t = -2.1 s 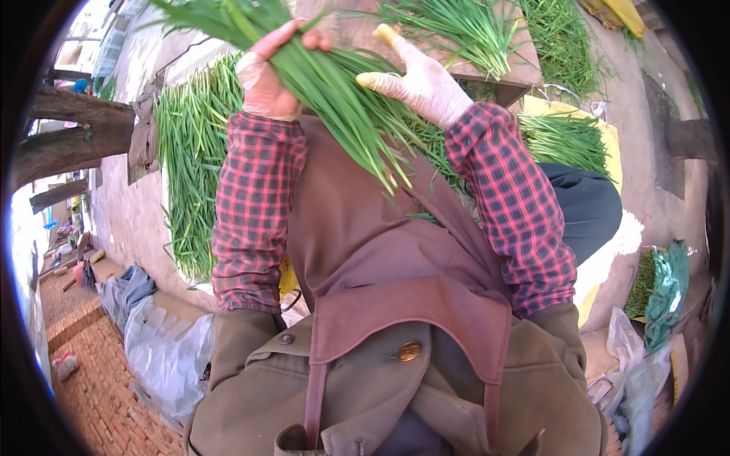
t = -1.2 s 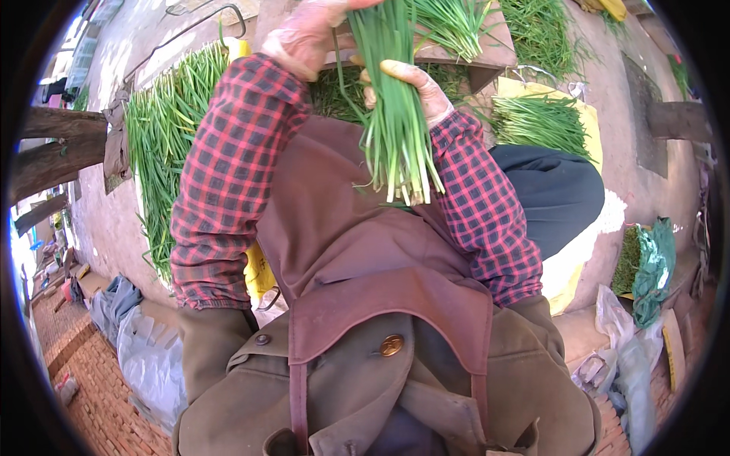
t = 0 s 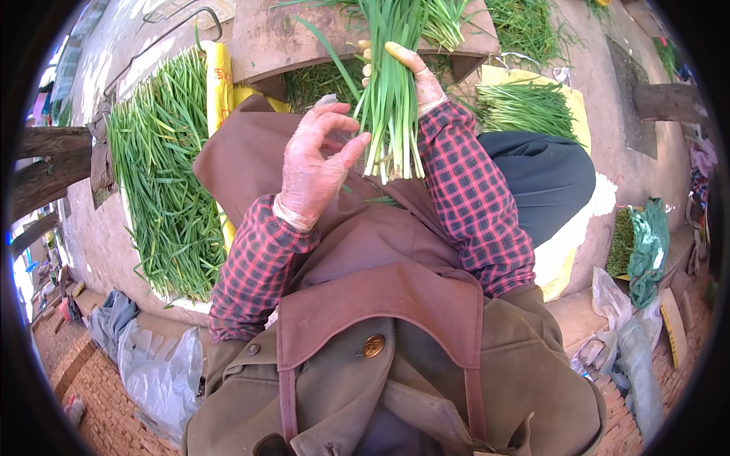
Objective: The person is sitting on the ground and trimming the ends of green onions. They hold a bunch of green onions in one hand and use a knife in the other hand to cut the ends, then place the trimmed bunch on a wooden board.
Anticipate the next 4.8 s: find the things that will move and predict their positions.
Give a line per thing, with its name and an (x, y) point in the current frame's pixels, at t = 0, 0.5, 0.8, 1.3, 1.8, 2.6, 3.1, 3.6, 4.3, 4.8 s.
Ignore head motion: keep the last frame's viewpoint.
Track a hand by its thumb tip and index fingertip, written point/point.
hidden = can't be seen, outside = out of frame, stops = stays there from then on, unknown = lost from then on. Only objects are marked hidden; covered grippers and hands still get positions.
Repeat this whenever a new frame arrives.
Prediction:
bunch of green onions: (392, 63) (455, 44) (438, 50) (454, 47) (429, 46) (338, 72) (338, 70) (325, 75) (321, 87) (295, 105)
left hand: (364, 139)/(356, 124) (295, 127)/(293, 109) (393, 142)/(407, 117) (376, 163)/(382, 151) (355, 121)/(354, 115) (344, 151)/(358, 136) (342, 149)/(354, 132) (342, 164)/(342, 142) (330, 177)/(330, 161) (292, 195)/(301, 179)
right hand: (392, 45)/(362, 47) (474, 18)/(447, 13) (446, 22)/(424, 20) (476, 18)/(452, 15) (439, 20)/(411, 17) (355, 80)/(341, 67) (367, 87)/(358, 77) (401, 37)/(398, 37) (401, 99)/(404, 111) (410, 98)/(411, 121)

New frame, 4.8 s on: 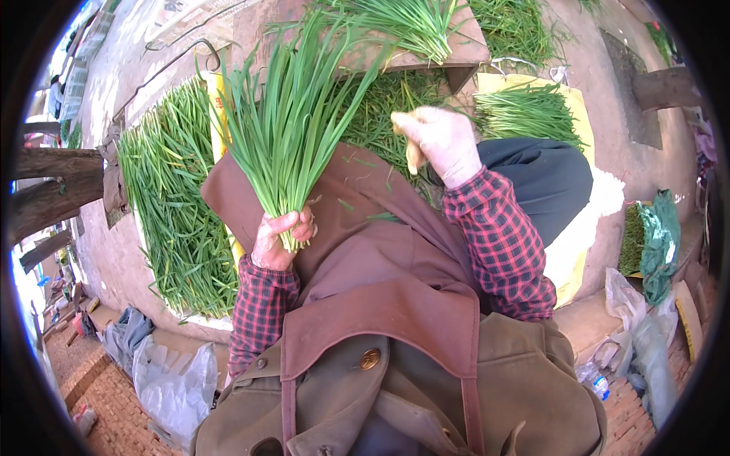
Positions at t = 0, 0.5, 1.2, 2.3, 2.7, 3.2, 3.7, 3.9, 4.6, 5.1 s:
bunch of green onions: (291, 131) (289, 142) (295, 145) (293, 151) (293, 150) (291, 141) (296, 148) (285, 164) (306, 194) (311, 168)
left hand: (292, 217)/(301, 201) (293, 239)/(303, 220) (298, 238)/(306, 221) (301, 227)/(305, 225) (297, 229)/(301, 218) (307, 221)/(303, 206) (304, 230)/(300, 211) (284, 254)/(283, 235) (274, 294)/(273, 267) (233, 228)/(236, 192)
right hand: (398, 118)/(401, 140) (345, 119)/(344, 126) (418, 62)/(410, 65) (392, 81)/(367, 93) (393, 83)/(400, 83) (316, 163)/(321, 155) (357, 117)/(363, 122) (414, 80)/(418, 80) (408, 73)/(399, 56) (432, 63)/(427, 63)

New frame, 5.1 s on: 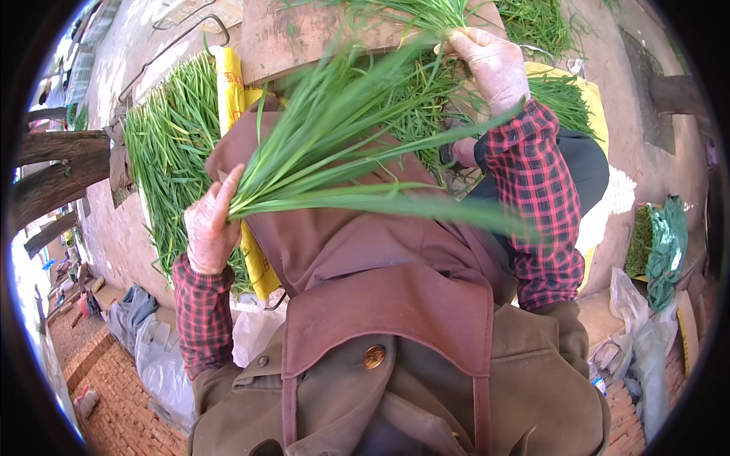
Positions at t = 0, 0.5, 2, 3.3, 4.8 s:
bunch of green onions: (319, 142) (307, 141) (294, 158) (297, 160) (300, 169)
left hand: (236, 203)/(241, 166) (226, 198)/(237, 167) (231, 210)/(238, 186) (232, 228)/(236, 211) (238, 234)/(225, 220)
right hand: (448, 39)/(443, 40) (421, 52)/(415, 39) (299, 130)/(311, 120) (349, 61)/(356, 51) (337, 104)/(339, 92)

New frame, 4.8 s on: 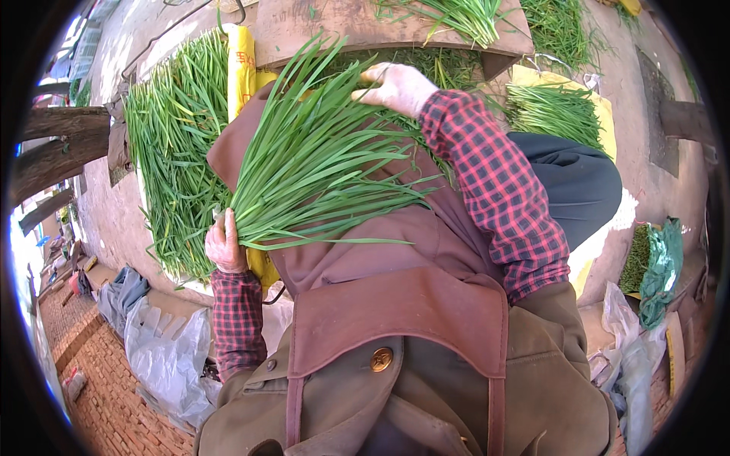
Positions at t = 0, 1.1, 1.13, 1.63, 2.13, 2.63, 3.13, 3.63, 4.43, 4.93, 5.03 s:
bunch of green onions: (310, 160) (306, 161) (305, 162) (306, 162) (307, 160) (304, 159) (301, 164) (300, 164) (303, 160) (298, 152) (297, 152)
left hand: (240, 223)/(228, 208) (238, 221)/(229, 205) (239, 220)/(229, 205) (244, 221)/(230, 205) (246, 221)/(231, 205) (240, 224)/(230, 207) (236, 225)/(234, 207) (236, 225)/(234, 207) (257, 226)/(235, 210) stops
right hand: (357, 95)/(359, 83) (321, 82)/(330, 82) (324, 77)/(330, 81) (362, 42)/(361, 34) (394, 28)/(395, 27) (376, 42)/(373, 31) (302, 84)/(308, 78) (290, 98)/(302, 99) (434, 12)/(427, 22) (367, 146)/(370, 135) (352, 145)/(360, 139)

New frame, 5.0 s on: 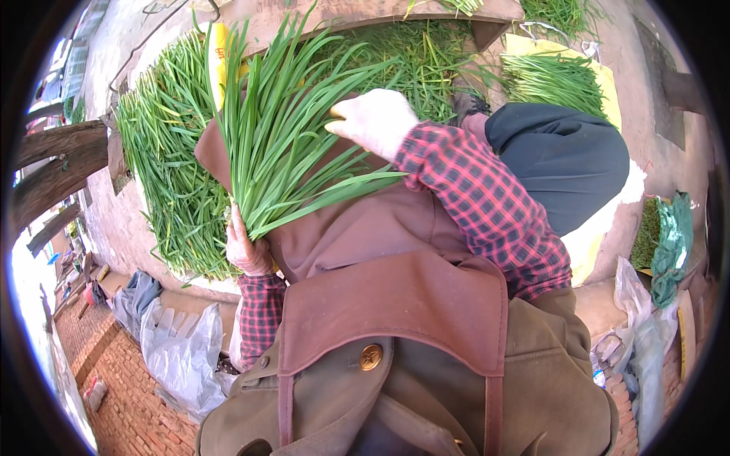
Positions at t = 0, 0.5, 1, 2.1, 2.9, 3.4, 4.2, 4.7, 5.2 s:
bunch of green onions: (285, 139) (285, 140) (280, 135) (287, 135) (273, 139) (283, 138) (270, 141) (280, 151) (281, 155)
left hand: (252, 221)/(233, 204) (260, 219)/(239, 204) (259, 219)/(240, 208) (267, 215)/(244, 201) (254, 225)/(236, 204) (239, 222)/(216, 204) (276, 226)/(277, 210) (273, 245)/(281, 229) (277, 248)/(280, 233)
right hand: (337, 126)/(346, 120) (417, 57)/(421, 54) (355, 81)/(363, 94) (419, 34)/(409, 46) (306, 130)/(313, 114) (393, 33)/(392, 43) (420, 35)/(421, 42) (408, 55)/(413, 56) (331, 75)/(331, 67)

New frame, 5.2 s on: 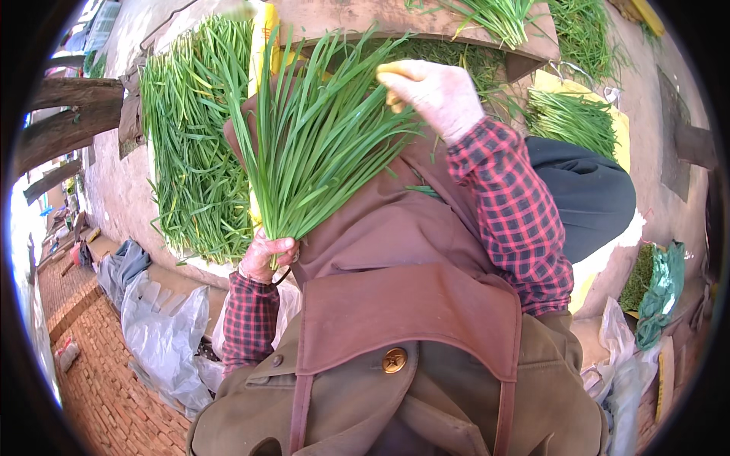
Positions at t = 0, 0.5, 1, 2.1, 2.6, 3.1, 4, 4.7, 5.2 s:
bunch of green onions: (310, 148) (309, 153) (312, 160) (315, 161) (318, 161) (326, 162) stops
left hand: (291, 241)/(295, 226) (294, 245)/(295, 230) (298, 249)/(297, 237) stops
right hand: (384, 80)/(383, 72) (331, 91)/(338, 89) (345, 47)/(343, 40) (341, 95)/(344, 88) (320, 70)/(330, 70) (352, 94)/(362, 92) (315, 88)/(327, 104) (326, 85)/(339, 98) (311, 93)/(311, 96)

